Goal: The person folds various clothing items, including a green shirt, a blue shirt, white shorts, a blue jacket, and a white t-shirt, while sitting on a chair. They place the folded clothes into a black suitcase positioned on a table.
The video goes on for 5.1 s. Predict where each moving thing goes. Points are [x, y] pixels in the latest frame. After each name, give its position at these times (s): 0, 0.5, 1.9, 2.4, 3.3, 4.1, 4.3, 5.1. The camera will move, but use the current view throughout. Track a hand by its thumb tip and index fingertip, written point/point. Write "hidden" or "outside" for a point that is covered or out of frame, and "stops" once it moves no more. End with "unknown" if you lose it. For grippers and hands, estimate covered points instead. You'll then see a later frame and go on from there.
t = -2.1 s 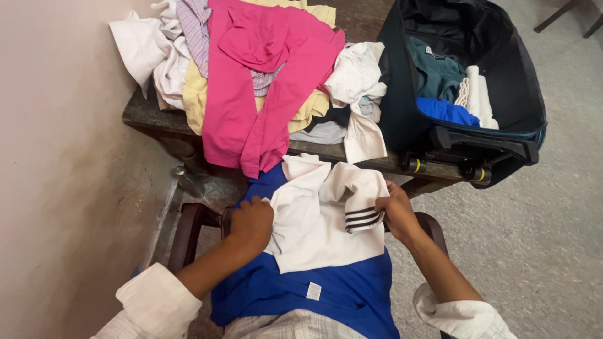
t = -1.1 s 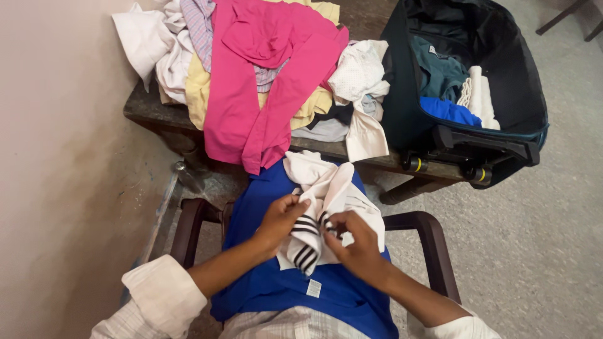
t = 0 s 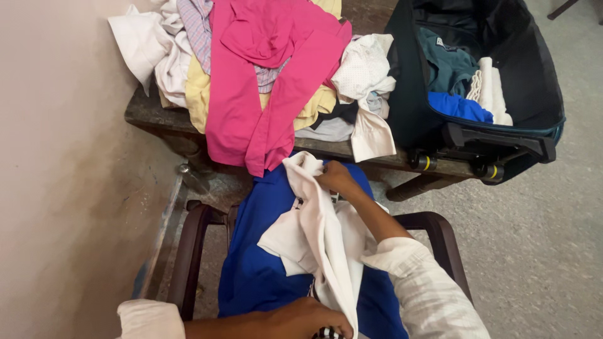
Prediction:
white t-shirt with black striped trim: [322, 235] [338, 209] [362, 111] [340, 117] [334, 119] [342, 127] [340, 138] [343, 136]
left hand: outside/[346, 334] [323, 327]/[338, 318] [143, 63]/[140, 46] [310, 202]/[300, 197] [316, 214]/[313, 221] [308, 237]/[314, 237] [308, 243]/[313, 239] [320, 235]/[325, 232]
right hand: [314, 179]/[323, 176] [388, 133]/[388, 123] outside [370, 199]/[382, 191] [391, 218]/[392, 219] [351, 255]/[336, 237] [346, 263]/[337, 235] [343, 227]/[352, 205]

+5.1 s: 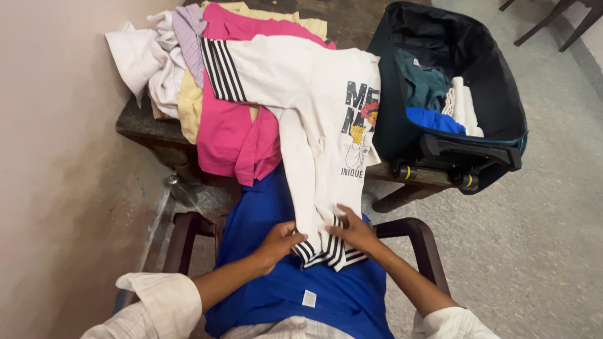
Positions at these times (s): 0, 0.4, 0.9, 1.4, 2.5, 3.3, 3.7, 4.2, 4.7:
white t-shirt with black striped trim: [325, 141] [323, 153] [320, 149] [322, 151] [325, 160] [315, 168] [315, 164] [318, 164] [323, 169]
left hand: [306, 236]/[310, 233] [301, 231]/[307, 234] [291, 227]/[294, 232] [292, 230]/[294, 235] [283, 236]/[284, 242] [259, 166]/[250, 165] [233, 84]/[215, 79] [223, 76]/[208, 67] [338, 82]/[334, 64]
right hand: [328, 227]/[336, 207] [361, 212]/[362, 195] [301, 309]/[289, 289] [312, 271]/[306, 248] [355, 249]/[359, 245] [354, 278]/[355, 254] [355, 279]/[357, 259] [355, 277]/[358, 252] [358, 279]/[362, 246]

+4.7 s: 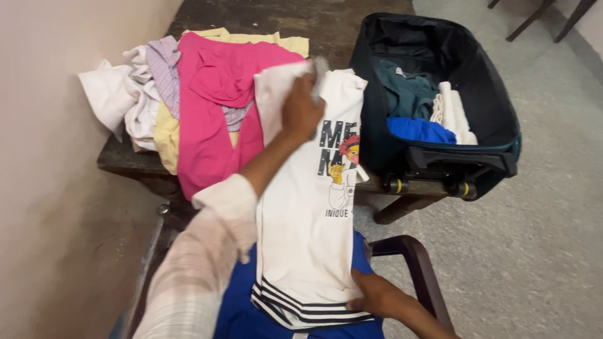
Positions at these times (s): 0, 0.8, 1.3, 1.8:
left hand: [315, 103]/[308, 85] [275, 165]/[260, 157] [268, 234]/[260, 223] [272, 257]/[268, 255]
right hand: [350, 308]/[354, 271] [350, 302]/[355, 281] [352, 306]/[354, 290] [357, 310]/[344, 286]

